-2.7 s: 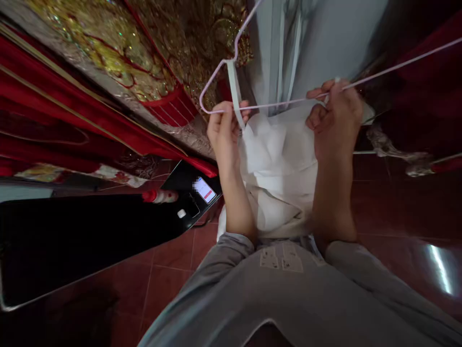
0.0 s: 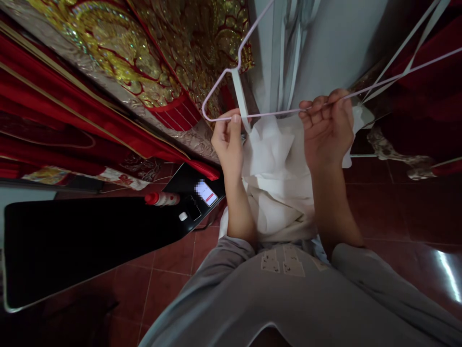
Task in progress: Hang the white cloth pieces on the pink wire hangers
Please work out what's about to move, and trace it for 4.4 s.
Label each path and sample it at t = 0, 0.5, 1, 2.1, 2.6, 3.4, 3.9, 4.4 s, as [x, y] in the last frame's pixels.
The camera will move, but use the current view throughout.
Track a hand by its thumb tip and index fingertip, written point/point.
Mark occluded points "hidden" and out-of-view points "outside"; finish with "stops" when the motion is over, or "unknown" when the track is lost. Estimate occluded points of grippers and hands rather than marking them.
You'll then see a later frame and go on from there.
white cloth garment with straps: [280, 173] [282, 174] [278, 174] [287, 170] [289, 170] [286, 174] [285, 175] [282, 172]
left hand: [235, 114]/[242, 115] [240, 113]/[245, 109] [214, 115]/[214, 109] [234, 112]/[246, 118] [231, 111]/[244, 118] [236, 112]/[247, 117] [224, 113]/[228, 109] [191, 115]/[205, 104]
right hand: [346, 98]/[330, 107] [336, 102]/[330, 103] [332, 107]/[331, 103] [373, 91]/[368, 101] unknown

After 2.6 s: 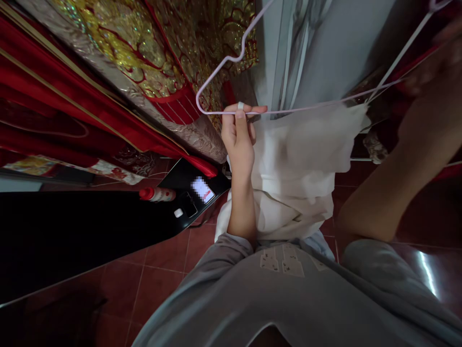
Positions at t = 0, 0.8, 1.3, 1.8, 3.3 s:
left hand: [238, 106]/[250, 115] [241, 108]/[253, 114] [229, 109]/[233, 105] [196, 108]/[210, 98] [235, 107]/[241, 107]

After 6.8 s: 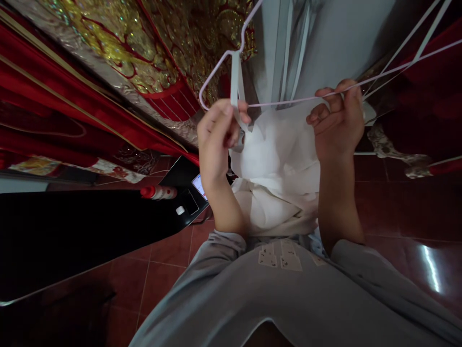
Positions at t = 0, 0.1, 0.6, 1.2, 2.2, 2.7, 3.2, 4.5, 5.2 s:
white cloth garment with straps: [278, 169] [278, 168] [276, 169] [284, 164] [290, 163] [289, 163] [287, 165] [279, 170] [280, 169]
left hand: [226, 98]/[246, 107] [200, 77]/[234, 76] [205, 109]/[218, 100] [222, 103]/[235, 105] [224, 104]/[235, 107] [223, 104]/[235, 107] [226, 104]/[237, 110] [201, 117]/[199, 109] [248, 80]/[237, 77]
right hand: [360, 84]/[338, 96] [359, 86]/[336, 97] [354, 87]/[334, 97] [387, 90]/[381, 91] unknown

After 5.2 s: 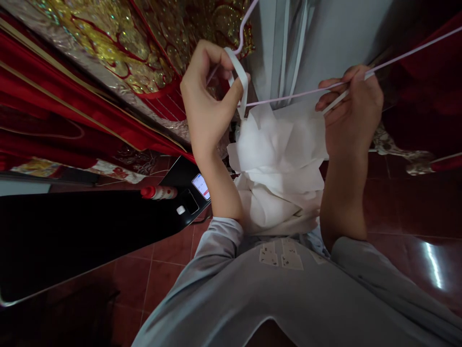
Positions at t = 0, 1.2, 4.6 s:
white cloth garment with straps: [279, 169] [280, 169] [287, 163]
left hand: [244, 78]/[232, 75] [209, 100]/[219, 91] [230, 98]/[227, 102]
right hand: [365, 71]/[346, 86] [366, 68]/[345, 85] [378, 90]/[398, 92]

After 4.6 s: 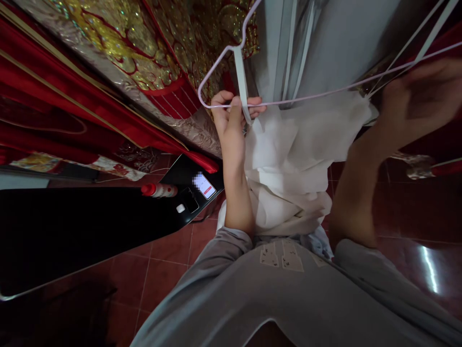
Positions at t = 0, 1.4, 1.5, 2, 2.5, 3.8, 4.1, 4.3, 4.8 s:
pink wire hanger: [318, 95] [318, 101] [318, 101] [313, 101] [315, 95] [306, 98] [310, 96] [313, 96] [319, 93]
white cloth garment with straps: [290, 164] [276, 170] [277, 170] [279, 172] [287, 165] [288, 161] [289, 164] [287, 168] [287, 168]
left hand: [236, 97]/[233, 101] [195, 71]/[223, 43] [186, 73]/[202, 46] [230, 105]/[243, 97] [234, 103]/[246, 107] [226, 98]/[237, 105] [228, 99]/[240, 105] [227, 100]/[240, 106] [242, 102]/[252, 106]
right hand: [384, 93]/[403, 96] [355, 89]/[333, 104] [356, 89]/[333, 104] [352, 90]/[330, 103] [387, 90]/[410, 79] unknown

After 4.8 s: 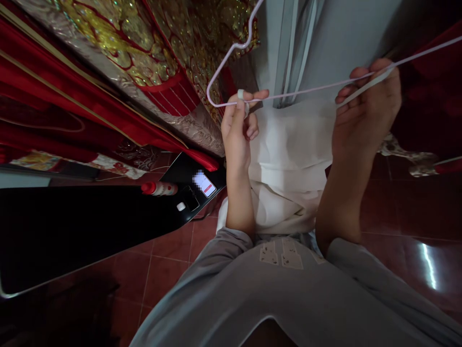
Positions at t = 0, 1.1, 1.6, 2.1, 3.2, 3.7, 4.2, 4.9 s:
pink wire hanger: [321, 88] [320, 91] [320, 91] [321, 92] [313, 90] [310, 91] [310, 91] [315, 92]
white cloth garment with straps: [287, 166] [282, 165] [282, 165] [281, 165] [292, 160] [292, 157] [291, 160] [284, 165]
left hand: [241, 98]/[252, 102] [223, 87]/[217, 85] [221, 77]/[236, 68] [217, 65]/[203, 62] [239, 94]/[240, 95] [235, 93]/[236, 95] [239, 96]/[237, 95] [241, 99]/[242, 97]
right hand: [371, 76]/[371, 73] [356, 85]/[353, 85] [351, 86]/[350, 87] [352, 86]/[349, 88] unknown

